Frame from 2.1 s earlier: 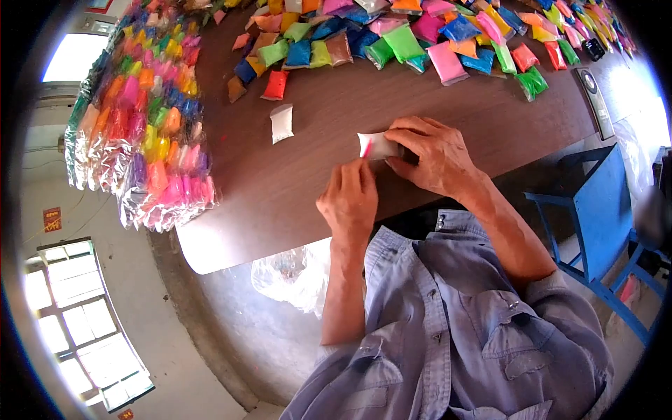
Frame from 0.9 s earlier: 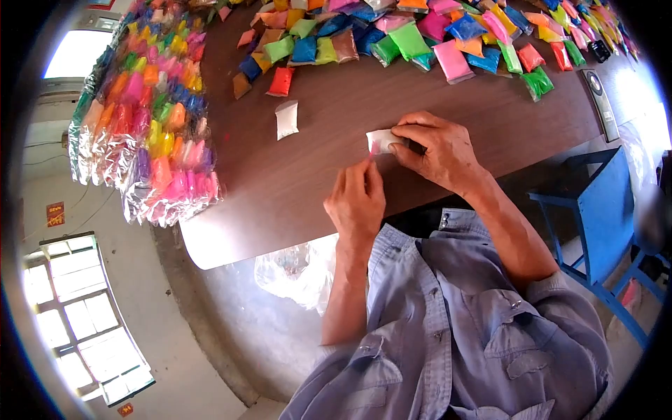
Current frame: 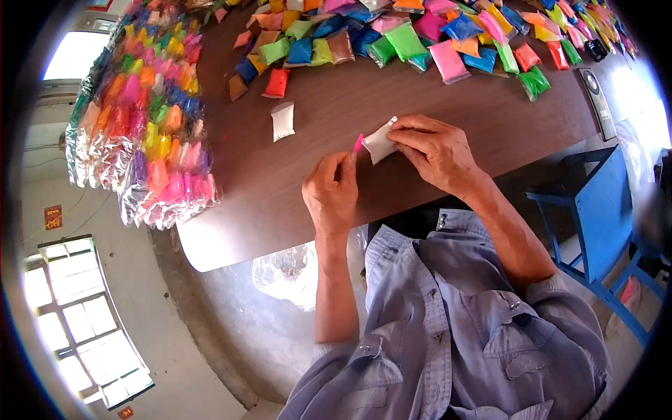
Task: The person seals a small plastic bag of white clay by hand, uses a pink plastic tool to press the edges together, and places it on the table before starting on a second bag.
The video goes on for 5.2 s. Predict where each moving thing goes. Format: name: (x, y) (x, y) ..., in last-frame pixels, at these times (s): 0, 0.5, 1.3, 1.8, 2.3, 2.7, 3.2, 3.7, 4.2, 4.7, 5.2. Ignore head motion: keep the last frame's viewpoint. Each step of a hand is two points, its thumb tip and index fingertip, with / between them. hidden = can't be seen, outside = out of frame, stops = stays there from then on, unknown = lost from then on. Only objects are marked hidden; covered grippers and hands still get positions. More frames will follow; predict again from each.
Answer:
small bag of white clay: (381, 141) (383, 144) (384, 144) (386, 147) (386, 148) (384, 147) (385, 148) (386, 149) (384, 148) (389, 150) (334, 114)
pink plastic clay knife: (353, 152) (351, 152) (369, 149) (377, 139) (382, 132) (376, 149) (295, 173) (282, 181) (280, 181) (237, 166) (223, 132)
left hand: (352, 156)/(348, 157) (350, 156)/(346, 156) (366, 150)/(363, 149) (374, 138)/(370, 136) (378, 128)/(373, 128) (370, 148)/(367, 148) (297, 174)/(293, 174) (289, 180)/(287, 183) (289, 181)/(286, 183) (242, 165)/(247, 169) (231, 126)/(232, 129)
right hand: (403, 144)/(394, 135) (408, 145)/(396, 138) (396, 162)/(395, 152) (405, 162)/(400, 155) (405, 161)/(402, 154) (403, 160)/(400, 154) (390, 171)/(383, 137) (383, 190)/(381, 146) (378, 196)/(378, 153) (401, 170)/(385, 148) (342, 128)/(326, 114)

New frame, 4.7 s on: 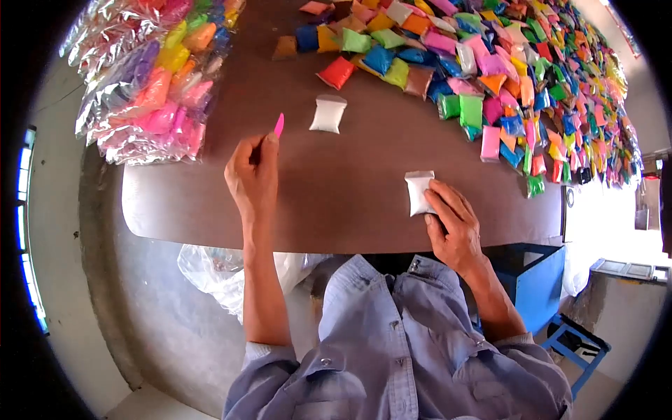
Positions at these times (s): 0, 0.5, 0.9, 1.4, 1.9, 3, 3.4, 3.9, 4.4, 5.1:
small bag of white clay: (421, 193) (385, 136) (361, 115) stops
pink plastic clay knife: (275, 135) (270, 88) (272, 88) (275, 89) (276, 89) (277, 88) (277, 94) (310, 186) (316, 197) (316, 197)
small bag of white clay: (399, 13) (399, 13) (399, 13) (399, 13) (399, 13) (394, 8) (434, 140) (431, 185) (428, 186) (427, 204)
left hand: (271, 136)/(269, 143) (270, 85)/(266, 88) (272, 85)/(268, 90) (273, 85)/(270, 90) (273, 87)/(271, 92) (274, 88)/(272, 91) (274, 93)/(271, 97) (308, 189)/(307, 186) (435, 199)/(425, 192) (429, 200)/(422, 195)
right hand: (432, 216)/(430, 193) (395, 155)/(390, 135) (368, 132)/(362, 110) (367, 131)/(361, 111) (367, 134)/(363, 109) (397, 11)/(409, 8) (444, 152)/(451, 152) (443, 200)/(442, 177) (442, 204)/(440, 185) (442, 203)/(439, 194)

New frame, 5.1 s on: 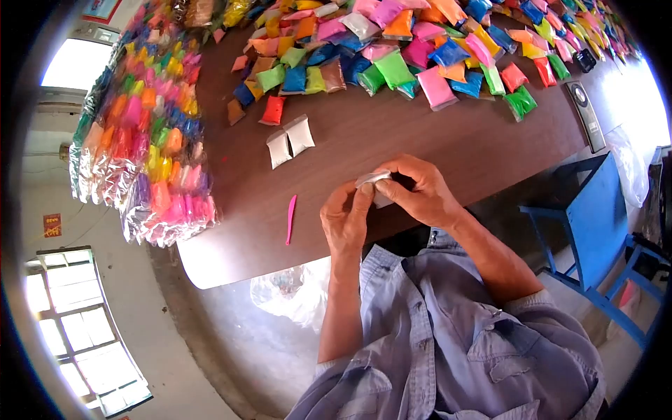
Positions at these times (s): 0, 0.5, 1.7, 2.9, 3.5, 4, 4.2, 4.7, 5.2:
small bag of white clay: (378, 187) (382, 193) (378, 181) (380, 171) (376, 175) (377, 178) (374, 184) (376, 191) (377, 192)
right hand: (380, 183)/(376, 175) (382, 183)/(379, 177) (387, 176)/(384, 165) (386, 175)/(382, 158) (384, 180)/(380, 163) (384, 179)/(382, 169) (383, 183)/(378, 172) stops

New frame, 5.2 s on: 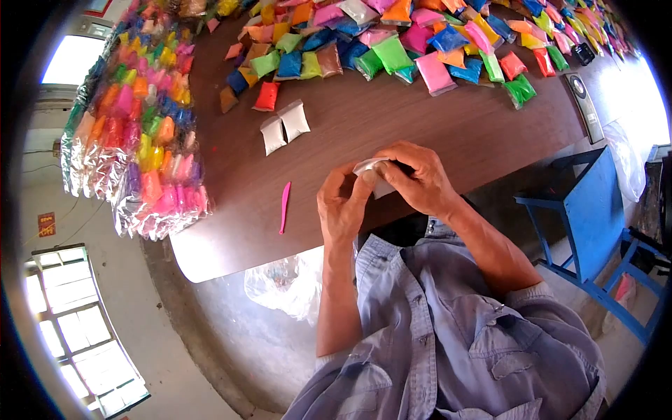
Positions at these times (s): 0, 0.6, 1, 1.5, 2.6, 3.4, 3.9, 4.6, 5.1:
small bag of white clay: (375, 176) (378, 177) (375, 174) (371, 173) (367, 166) (370, 159) (370, 153) (373, 157) (371, 163)
right hand: (382, 166)/(376, 160) (383, 166)/(381, 160) (382, 169)/(380, 159) (379, 169)/(376, 156) (376, 165)/(375, 157) (382, 168)/(379, 150) (380, 167)/(379, 145) (383, 165)/(380, 149) (382, 167)/(377, 154)

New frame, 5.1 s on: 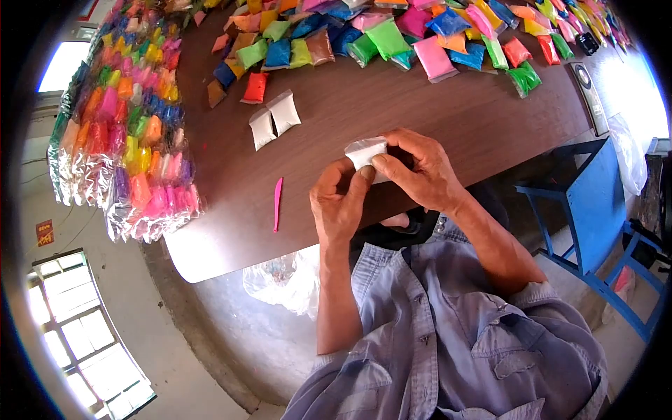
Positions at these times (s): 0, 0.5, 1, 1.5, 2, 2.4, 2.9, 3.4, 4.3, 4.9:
small bag of white clay: (368, 156) (367, 165) (369, 170) (369, 172) (372, 170) (369, 165) (366, 164) (365, 155) (369, 144) (367, 146)
right hand: (379, 161)/(374, 147) (375, 166)/(371, 154) (376, 166)/(372, 157) (375, 164)/(371, 157) (378, 158)/(375, 152) (376, 162)/(375, 154) (374, 162)/(373, 151) (375, 161)/(372, 144) (378, 158)/(374, 132) (376, 161)/(373, 134)

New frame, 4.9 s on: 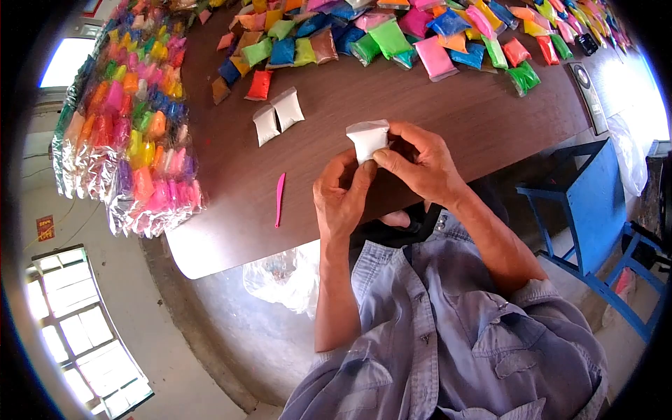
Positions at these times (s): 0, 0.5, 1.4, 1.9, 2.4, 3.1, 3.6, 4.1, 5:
small bag of white clay: (369, 141) (368, 147) (370, 156) (377, 154) (401, 112) (404, 110) (403, 107) (400, 104) (409, 96)
left hand: (372, 162)/(367, 153) (371, 163)/(365, 153) (365, 162)/(366, 156) (365, 152)/(364, 147) (391, 95)/(391, 95) (397, 98)/(392, 104) (400, 101)/(388, 110) (395, 102)/(390, 109) (404, 111)/(395, 112)
right hand: (378, 155)/(374, 130) (381, 156)/(376, 141) (380, 159)/(378, 149) (378, 153)/(376, 144) (406, 101)/(405, 100) (410, 94)/(408, 92) (409, 93)/(408, 90) (406, 91)/(404, 94) (418, 85)/(416, 87)

